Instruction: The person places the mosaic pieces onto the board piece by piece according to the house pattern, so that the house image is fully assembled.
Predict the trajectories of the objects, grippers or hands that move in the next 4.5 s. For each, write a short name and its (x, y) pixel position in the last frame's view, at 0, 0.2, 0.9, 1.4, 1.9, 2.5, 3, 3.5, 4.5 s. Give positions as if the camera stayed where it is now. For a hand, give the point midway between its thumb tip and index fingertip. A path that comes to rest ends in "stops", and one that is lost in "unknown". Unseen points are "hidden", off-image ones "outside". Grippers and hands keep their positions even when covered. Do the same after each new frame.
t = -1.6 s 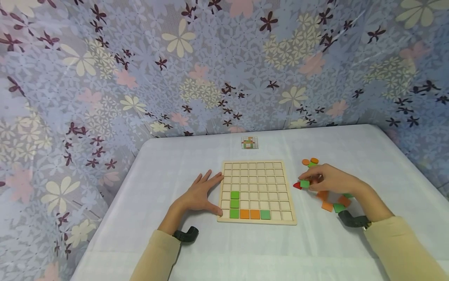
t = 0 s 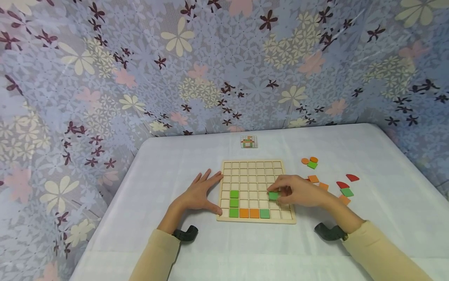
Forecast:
green square tile: (274, 196) (270, 198) (264, 204) stops
right hand: (277, 195) (274, 198) (269, 204) (269, 204) (275, 197) (300, 188) (323, 187) (340, 187) (351, 191)

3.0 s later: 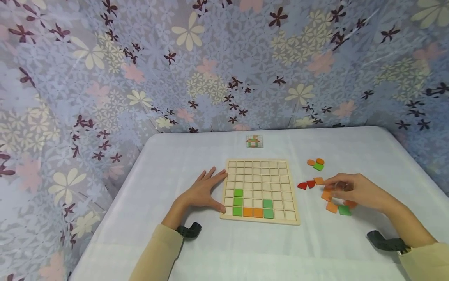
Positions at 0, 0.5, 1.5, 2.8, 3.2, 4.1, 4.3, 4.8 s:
green square tile: hidden hidden (358, 195) (339, 192) (328, 191) (311, 190) (306, 189) (296, 189)
right hand: (329, 188) (347, 189) (358, 194) (340, 190) (329, 191) (314, 189) (309, 189) (299, 189)

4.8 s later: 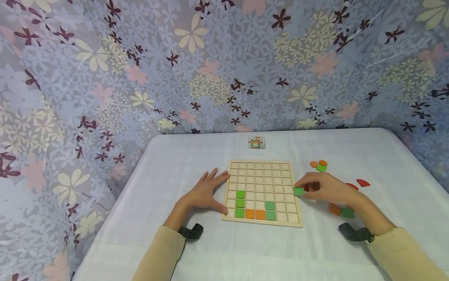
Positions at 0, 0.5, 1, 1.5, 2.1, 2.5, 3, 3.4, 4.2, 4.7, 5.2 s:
green square tile: (299, 191) (289, 192) (278, 194) (270, 196) stops
orange square tile: hidden hidden hidden hidden hidden hidden hidden hidden (322, 182) (319, 181) (310, 180)
right hand: (302, 191) (292, 191) (282, 193) (275, 195) (274, 195) (288, 191) (304, 186) (315, 184) (323, 182) (321, 181) (312, 180)

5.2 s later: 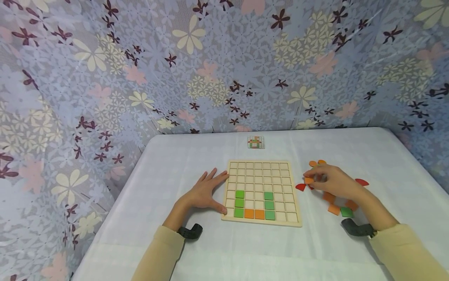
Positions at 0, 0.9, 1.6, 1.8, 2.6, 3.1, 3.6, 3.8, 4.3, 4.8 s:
orange square tile: (309, 180) (288, 183) (275, 185) (271, 186) (268, 188) stops
right hand: (311, 180) (291, 182) (277, 185) (273, 185) (271, 187) (286, 186) (309, 185) (316, 186) (329, 189) (332, 190)

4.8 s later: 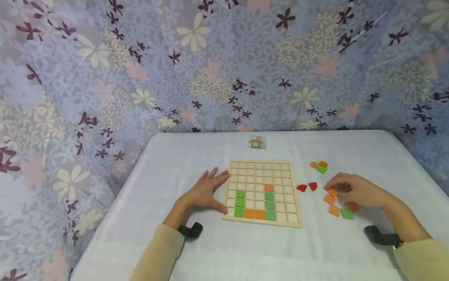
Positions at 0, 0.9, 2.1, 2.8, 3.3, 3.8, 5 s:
orange square tile: (333, 192) (323, 189) (303, 187) (286, 185) (276, 184) (271, 184) (260, 186)
right hand: (334, 191) (324, 188) (306, 186) (288, 185) (278, 183) (273, 183) (263, 186)

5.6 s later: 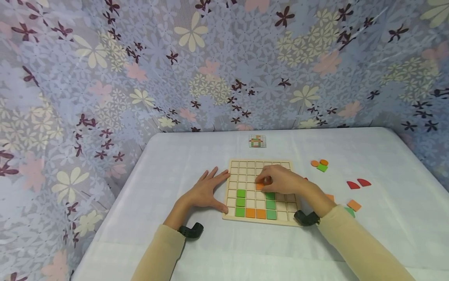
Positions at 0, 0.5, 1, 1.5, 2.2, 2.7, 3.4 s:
orange square tile: (330, 197) (330, 197) (330, 197) (330, 197) (330, 197) (324, 196) (314, 190)
right hand: (263, 185) (276, 186) (295, 187) (309, 187) (319, 188) (325, 196) (315, 190)

